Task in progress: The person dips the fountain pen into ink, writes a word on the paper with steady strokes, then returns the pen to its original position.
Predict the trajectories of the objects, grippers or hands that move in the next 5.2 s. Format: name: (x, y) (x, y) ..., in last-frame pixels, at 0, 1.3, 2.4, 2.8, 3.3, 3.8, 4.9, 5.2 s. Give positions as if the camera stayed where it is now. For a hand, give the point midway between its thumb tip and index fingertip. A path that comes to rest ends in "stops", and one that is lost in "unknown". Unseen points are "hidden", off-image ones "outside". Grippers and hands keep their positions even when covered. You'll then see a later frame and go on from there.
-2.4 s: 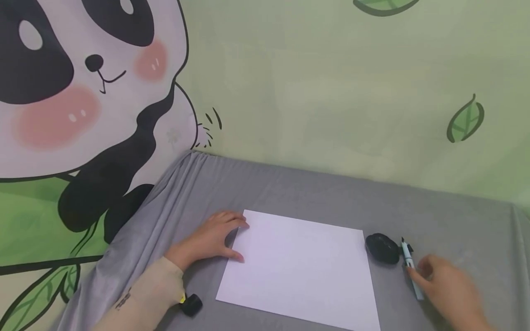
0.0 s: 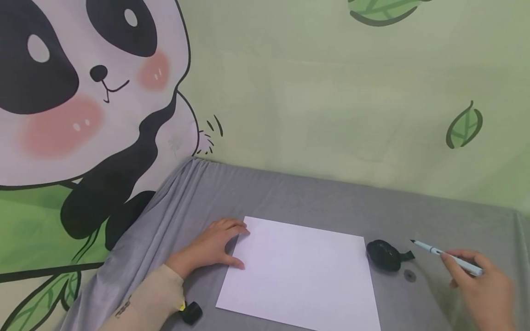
light blue fountain pen: (447, 257) (440, 255) (414, 257) (412, 257) (412, 258) (412, 258) (416, 255) (418, 254)
right hand: (428, 247) (419, 244) (396, 246) (394, 247) (394, 247) (393, 248) (396, 245) (398, 243)

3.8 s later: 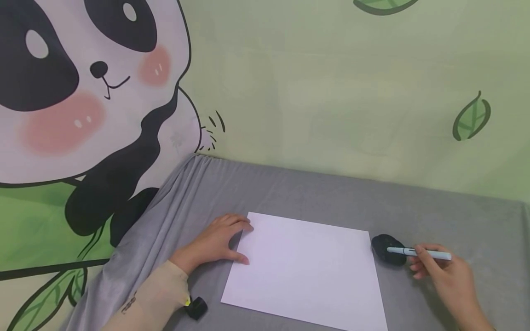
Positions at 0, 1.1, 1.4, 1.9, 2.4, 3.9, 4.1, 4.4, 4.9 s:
light blue fountain pen: (417, 253) (421, 250) (424, 248) (423, 242) (410, 234) (359, 235) (352, 234) (342, 236) (331, 244)
right hand: (398, 242) (401, 240) (403, 238) (402, 233) (388, 227) (339, 226) (332, 225) (321, 226) (309, 236)

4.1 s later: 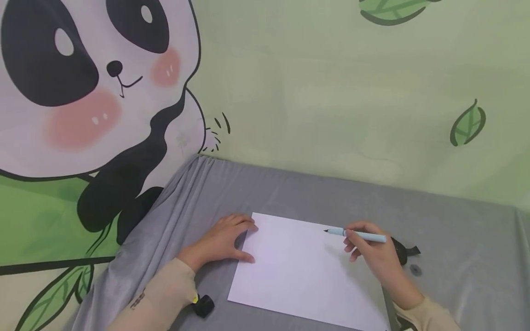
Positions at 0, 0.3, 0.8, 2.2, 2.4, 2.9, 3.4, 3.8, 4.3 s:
light blue fountain pen: (355, 234) (345, 237) (334, 244) (328, 252) (329, 253) (331, 252) stops
right hand: (336, 226) (325, 227) (313, 236) (308, 243) (308, 243) (310, 243) (312, 242) stops

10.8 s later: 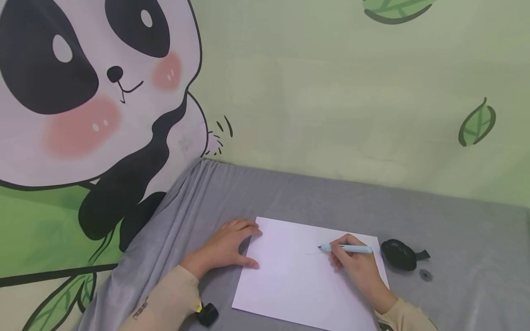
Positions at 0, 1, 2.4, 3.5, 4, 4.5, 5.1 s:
light blue fountain pen: (345, 248) (346, 250) (344, 256) (340, 260) stops
right hand: (323, 239) (324, 242) (322, 248) (318, 252) stops

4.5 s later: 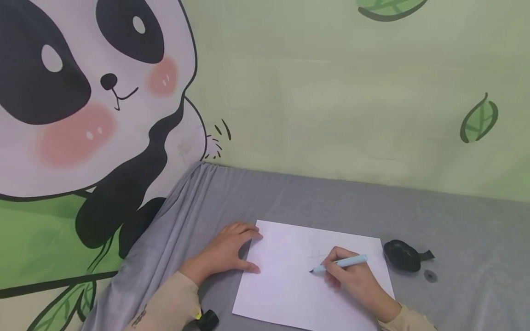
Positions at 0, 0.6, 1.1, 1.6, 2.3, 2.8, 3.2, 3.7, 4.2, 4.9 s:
light blue fountain pen: (338, 265) (340, 262) (346, 257) (349, 255) (348, 255) (351, 257) (352, 257) (354, 260) (357, 262) (362, 265)
right hand: (316, 257) (317, 253) (322, 248) (326, 246) (326, 247) (328, 248) (330, 249) (332, 250) (334, 252) (339, 255)

